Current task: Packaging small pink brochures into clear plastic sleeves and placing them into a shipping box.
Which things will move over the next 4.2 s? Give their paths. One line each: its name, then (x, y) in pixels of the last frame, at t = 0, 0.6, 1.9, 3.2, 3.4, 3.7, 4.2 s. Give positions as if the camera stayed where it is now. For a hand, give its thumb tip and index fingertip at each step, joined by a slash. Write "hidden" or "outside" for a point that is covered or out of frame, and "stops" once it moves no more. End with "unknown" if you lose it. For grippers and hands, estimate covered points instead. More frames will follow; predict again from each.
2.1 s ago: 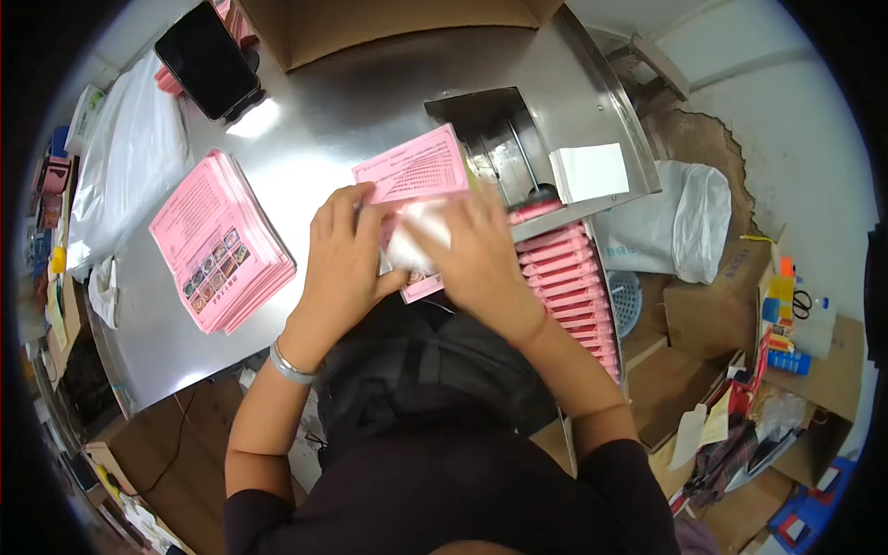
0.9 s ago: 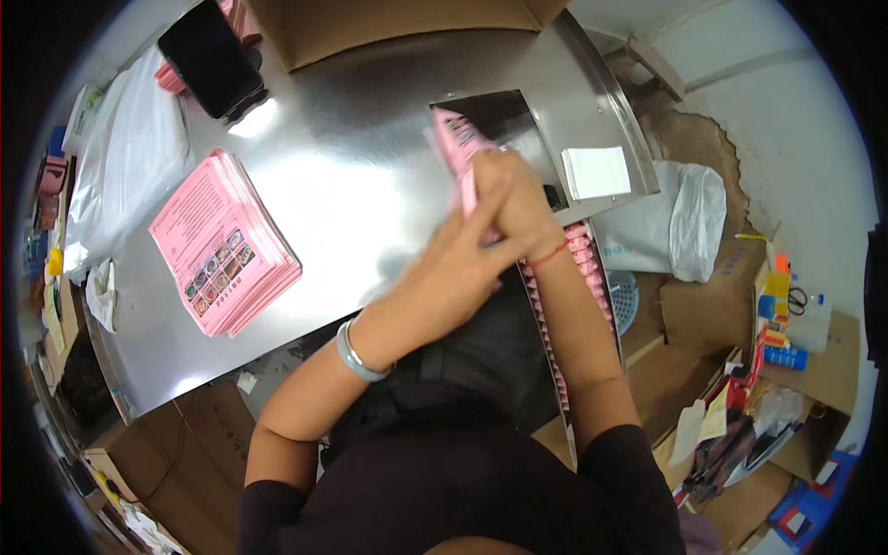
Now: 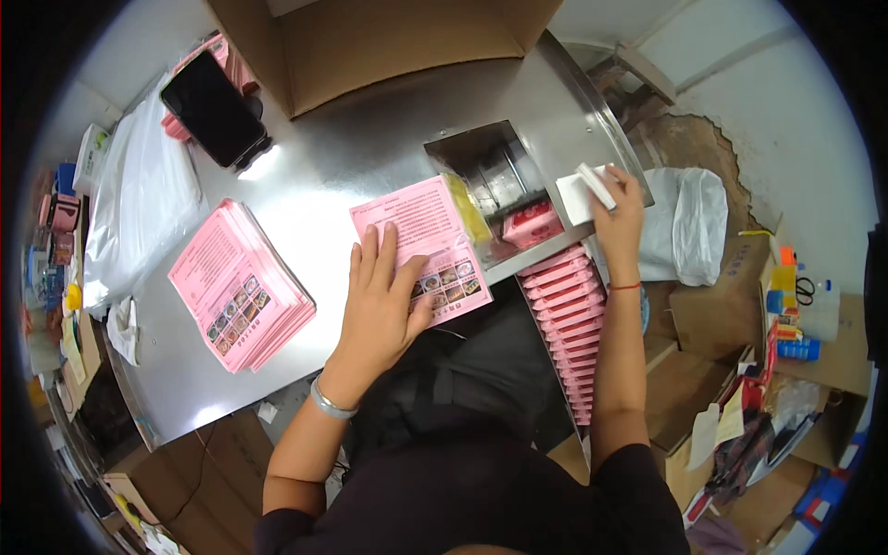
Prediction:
pink printed sleeve: (423, 250) (369, 229) (382, 232) stops
long stack of white napkins: hidden hidden hidden (594, 177) (599, 189) (612, 187) (626, 201)
folded white napkins: (597, 186) (380, 237) hidden hidden hidden (390, 225) (390, 225)
left hand: (425, 297)/(415, 259) (374, 282)/(363, 251) unknown
right hand: (576, 200)/(577, 177) (408, 227)/(395, 226) unknown

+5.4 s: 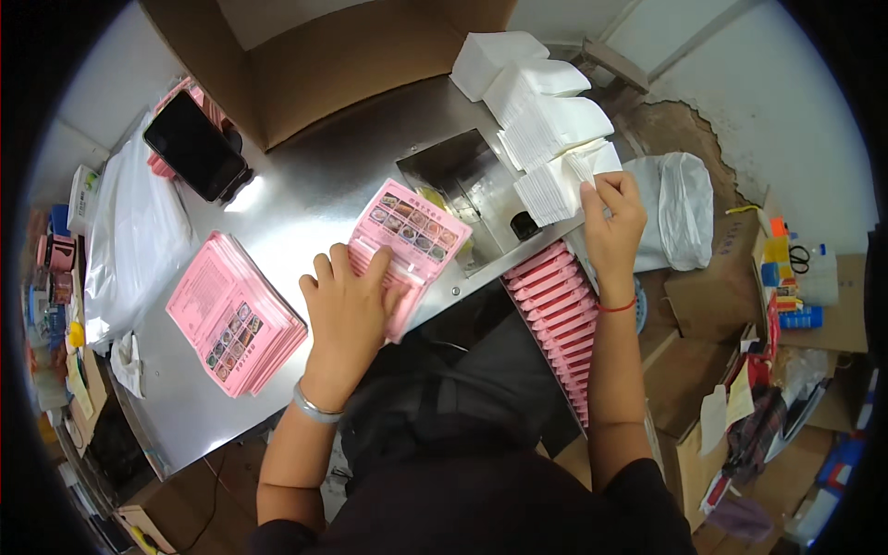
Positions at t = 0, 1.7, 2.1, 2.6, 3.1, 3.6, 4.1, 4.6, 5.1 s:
pink printed sleeve: (225, 311) (411, 267) (434, 283) (399, 265) (431, 274) (428, 268) (426, 270) (424, 257) (466, 218)
folded white napkins: hidden (559, 178) (582, 205) (406, 262) hidden hidden hidden hidden hidden
folded white napkins: hidden hidden hidden hidden (579, 191) (631, 178) (568, 181) (423, 312) hidden
left hand: (401, 293)/(375, 259) (436, 299)/(405, 278) (418, 323)/(417, 282) (410, 311)/(415, 274) (420, 315)/(410, 273) (415, 307)/(396, 262) (415, 309)/(384, 254) (396, 299)/(402, 258) (330, 303)/(292, 264)
right hand: (584, 188)/(584, 178) (562, 192)/(561, 171) (557, 226)/(549, 196) (546, 206)/(536, 186) (570, 210)/(568, 179) (623, 203)/(635, 175) (569, 196)/(573, 172) (439, 325)/(422, 300) (544, 189)/(550, 174)

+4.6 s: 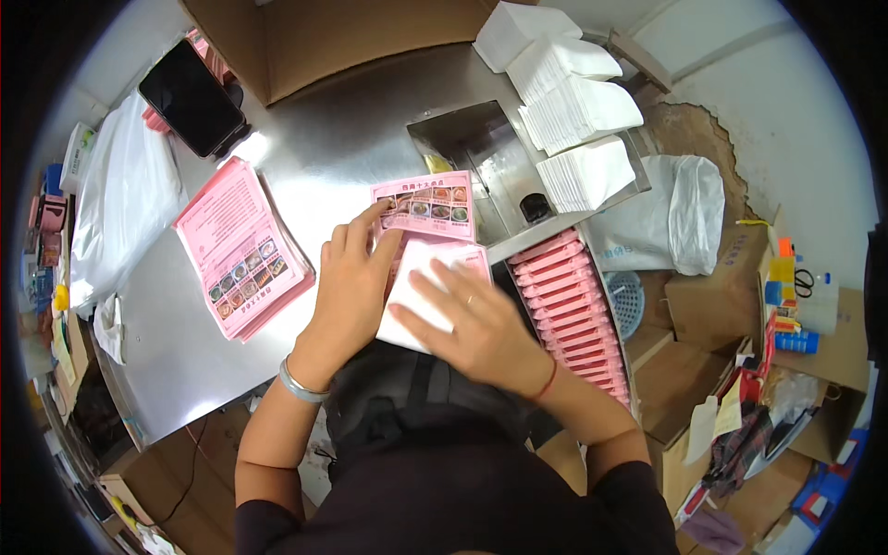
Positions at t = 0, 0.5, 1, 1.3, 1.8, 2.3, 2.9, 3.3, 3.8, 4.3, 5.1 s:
pink printed sleeve: (429, 229) (479, 192) (479, 192) hidden hidden hidden hidden hidden hidden hidden hidden
pink printed sleeve: (237, 246) (237, 246) (342, 216) (414, 227) (409, 225) (415, 225) (417, 233) (435, 224) (510, 177) (510, 177) hidden
pink printed sleeve: hidden hidden (233, 246) (233, 246) (233, 246) (233, 246) (233, 246) (233, 246) (240, 242) (410, 222) (408, 226)
folded white napkins: hidden hidden (594, 180) (414, 300) (408, 217) (411, 219) hidden hidden hidden hidden hidden
folded white napkins: hidden hidden hidden hidden hidden hidden (585, 178) (454, 231) hidden hidden hidden
left hand: (395, 272)/(405, 228) (323, 271)/(285, 226) (362, 253)/(337, 239) (399, 284)/(396, 237) (407, 280)/(405, 250) (404, 279)/(396, 248) (431, 276)/(409, 229) (424, 264)/(448, 221) (235, 253)/(215, 248) (391, 281)/(392, 237) (403, 260)/(378, 227)
right hand: (439, 305)/(424, 276) (568, 170)/(575, 156) (593, 187)/(596, 157) (452, 297)/(427, 273) (578, 518)/(583, 529) (691, 316)/(689, 277) (583, 185)/(586, 158) (442, 254)/(426, 230) (567, 170)/(580, 154) (472, 276)/(448, 253) (577, 187)/(579, 166)

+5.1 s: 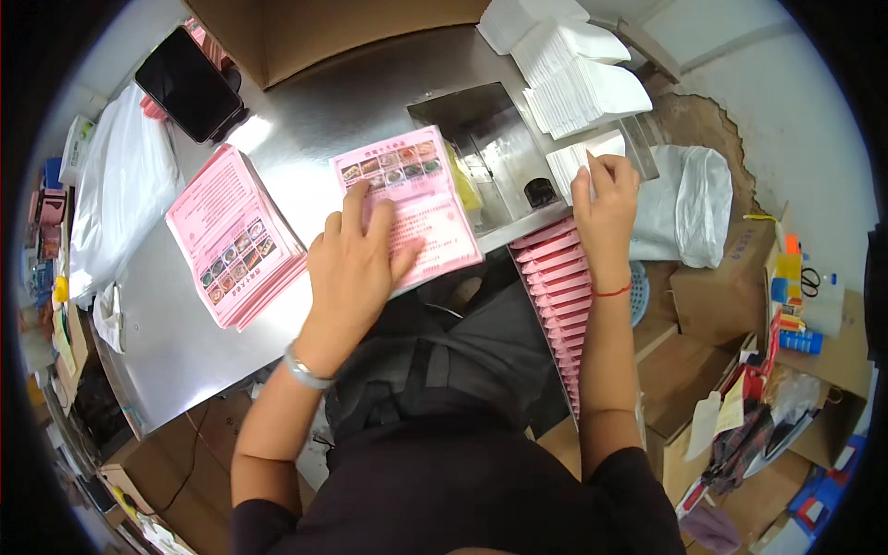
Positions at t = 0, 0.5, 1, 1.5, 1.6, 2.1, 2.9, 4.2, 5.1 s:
pink printed sleeve: (409, 208) (427, 201) (525, 200) (525, 200) (525, 200) hidden hidden hidden hidden
pink printed sleeve: (228, 234) (228, 234) (232, 227) (404, 201) (402, 207) (414, 211) (470, 155) hidden hidden
pink printed sleeve: hidden hidden hidden (224, 236) (224, 236) (224, 236) (224, 236) (421, 227) (418, 193)
folded white napkins: (586, 164) (454, 193) hidden hidden hidden hidden hidden hidden hidden
left hand: (405, 244)/(380, 211) (441, 260)/(471, 211) (233, 235)/(211, 228) (395, 271)/(392, 221) (387, 268)/(380, 221) (440, 236)/(417, 182) (410, 290)/(373, 208) (408, 269)/(398, 226) (423, 253)/(395, 200)
right hand: (583, 173)/(585, 152) (444, 207)/(435, 191) (569, 169)/(578, 155) (481, 254)/(462, 227) (427, 255)/(404, 233) (563, 170)/(571, 155) (476, 160)/(483, 145) (535, 177)/(536, 134) (593, 105)/(595, 84)

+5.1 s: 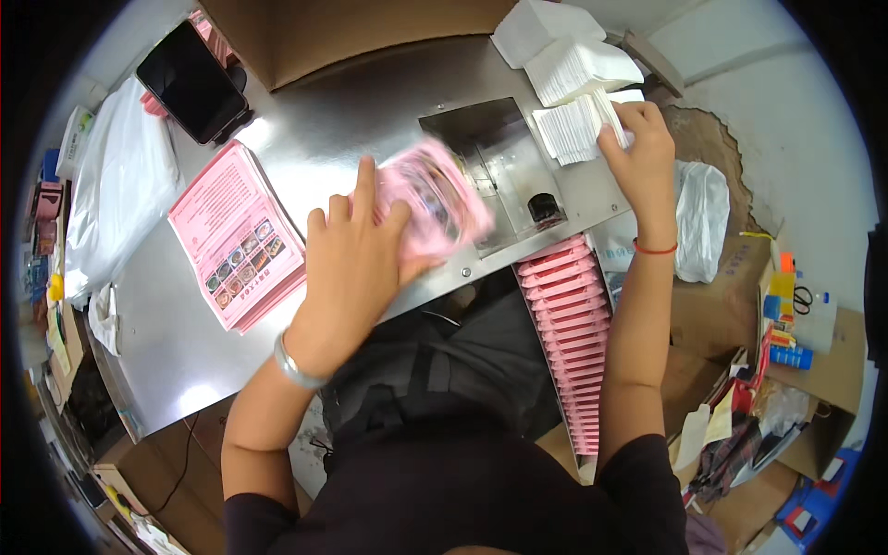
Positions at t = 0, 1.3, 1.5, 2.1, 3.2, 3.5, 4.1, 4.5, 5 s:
pink printed sleeve: (423, 205) (478, 181) (478, 181) (478, 181) hidden hidden hidden hidden hidden
pink printed sleeve: (233, 233) (233, 233) (238, 223) (430, 238) (434, 277) (425, 241) (472, 170) (518, 176) (518, 176)
pink printed sleeve: hidden hidden hidden (229, 239) (229, 239) (229, 239) (229, 239) (274, 212) (404, 214)
short stack of white napkins: (573, 130) (573, 130) (583, 133) (590, 191) stops
folded white napkins: hidden hidden hidden hidden (606, 158) (504, 222) hidden hidden hidden
left hand: (426, 267)/(400, 212) (329, 276)/(313, 215) (273, 276)/(252, 227) (429, 270)/(423, 237) (418, 284)/(396, 246) (412, 248)/(397, 222) (437, 297)/(426, 236) (294, 233)/(277, 220) (389, 272)/(378, 242)
right hand: (603, 124)/(606, 102) (507, 162)/(512, 150) (582, 107)/(590, 98) (608, 162)/(613, 135) (598, 179)/(601, 145) (523, 246)/(511, 212) (490, 182)/(489, 172) (585, 163)/(592, 144) (426, 264)/(406, 240)

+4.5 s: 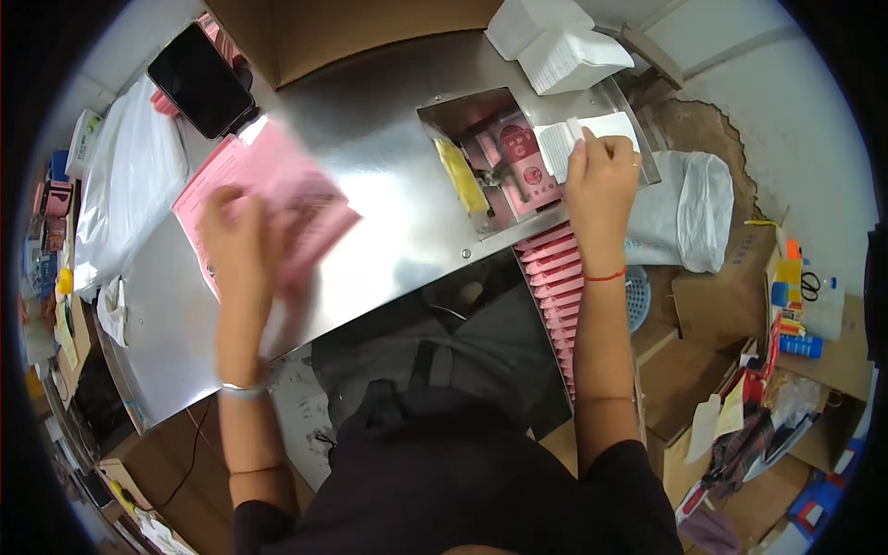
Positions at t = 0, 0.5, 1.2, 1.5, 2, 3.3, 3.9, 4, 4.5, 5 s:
pink printed sleeve: (277, 201) (403, 200) (427, 219) (435, 218) (484, 176) hidden hidden hidden hidden hidden
pink printed sleeve: hidden (229, 222) (229, 222) (229, 222) (226, 225) (434, 224) (421, 215) (413, 208) (436, 210) (486, 177)
folded white napkins: hidden hidden (600, 146) (429, 254) hidden hidden hidden hidden hidden hidden
folded white napkins: hidden hidden hidden hidden hidden (595, 157) (422, 211) hidden hidden hidden
left hand: (297, 222)/(281, 210) (390, 260)/(379, 230) (423, 266)/(411, 217) (407, 263)/(430, 205) (229, 247)/(205, 230) (415, 264)/(414, 224) (411, 273)/(417, 227) (424, 252)/(415, 197) (392, 245)/(411, 198) (242, 237)/(216, 222)
right hand: (580, 148)/(585, 130) (425, 249)/(405, 226) (596, 153)/(598, 126) (447, 261)/(427, 234) (564, 162)/(568, 146) (578, 178)/(574, 151) (576, 176)/(576, 156) (576, 173)/(580, 153) (457, 266)/(438, 239) (546, 166)/(551, 156)

